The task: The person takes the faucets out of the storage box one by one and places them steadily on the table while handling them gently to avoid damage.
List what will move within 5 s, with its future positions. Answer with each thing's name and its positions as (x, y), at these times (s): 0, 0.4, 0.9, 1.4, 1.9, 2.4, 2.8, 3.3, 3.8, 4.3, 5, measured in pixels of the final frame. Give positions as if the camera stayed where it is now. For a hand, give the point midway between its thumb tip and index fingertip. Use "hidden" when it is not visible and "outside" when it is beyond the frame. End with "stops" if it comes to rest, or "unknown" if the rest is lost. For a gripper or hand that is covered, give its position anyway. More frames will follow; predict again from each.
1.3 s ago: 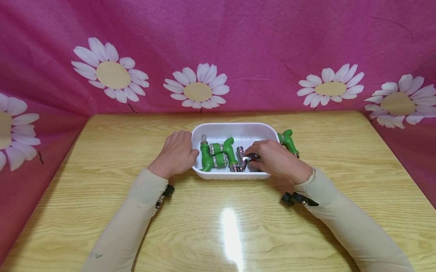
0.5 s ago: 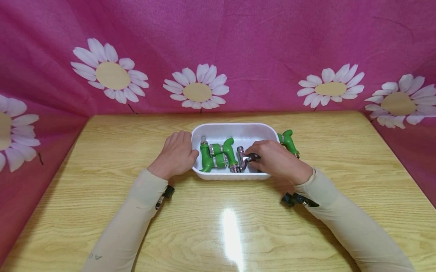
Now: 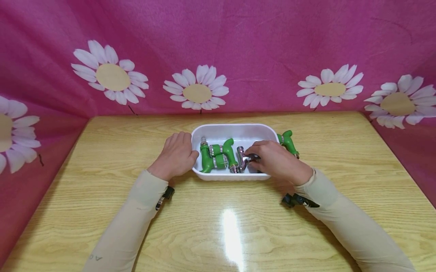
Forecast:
chrome metal faucet: (248, 158) (248, 158) (248, 157) (249, 156) (250, 155) (250, 153) (251, 152) (251, 151) (253, 149) (255, 147) (256, 146)
right hand: (248, 159) (248, 159) (248, 159) (249, 157) (250, 156) (250, 155) (251, 153) (252, 152) (254, 150) (255, 149) (258, 148)

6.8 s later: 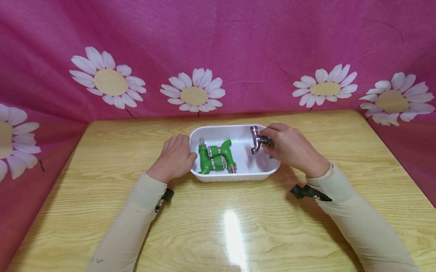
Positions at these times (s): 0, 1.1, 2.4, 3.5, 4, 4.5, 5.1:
chrome metal faucet: (262, 139) (271, 133) (280, 131) (286, 130) (287, 131) stops
right hand: (263, 141) (271, 134) (280, 134) (285, 133) (286, 134) stops

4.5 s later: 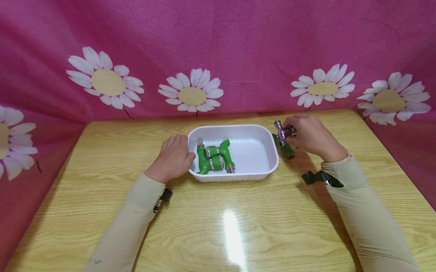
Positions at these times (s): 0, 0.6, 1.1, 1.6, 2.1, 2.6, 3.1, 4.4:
chrome metal faucet: (286, 131) (287, 133) (288, 133) (289, 134) (291, 135) (291, 135) (294, 135) (298, 137)
right hand: (285, 135) (286, 136) (288, 135) (289, 135) (289, 136) (290, 137) (292, 136) (296, 138)

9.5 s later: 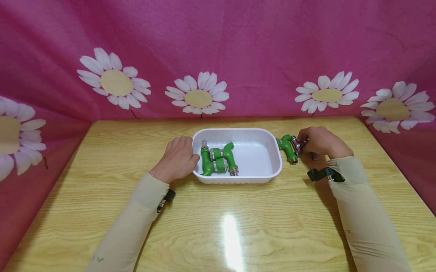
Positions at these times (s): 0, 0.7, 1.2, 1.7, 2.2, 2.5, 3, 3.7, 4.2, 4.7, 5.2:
right hand: (300, 147) (300, 147) (299, 143) (297, 142) (294, 141) (293, 141) (291, 141) (288, 140) (284, 140) (281, 141) (277, 142)

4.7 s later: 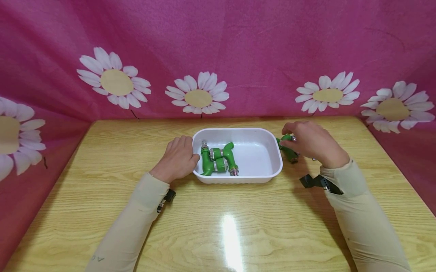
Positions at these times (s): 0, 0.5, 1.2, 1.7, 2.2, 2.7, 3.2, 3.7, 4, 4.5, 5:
right hand: (281, 140) (278, 142) (271, 146) (267, 147) (262, 149) (255, 152) (250, 153) (245, 155) (243, 156) (238, 159) (236, 164)

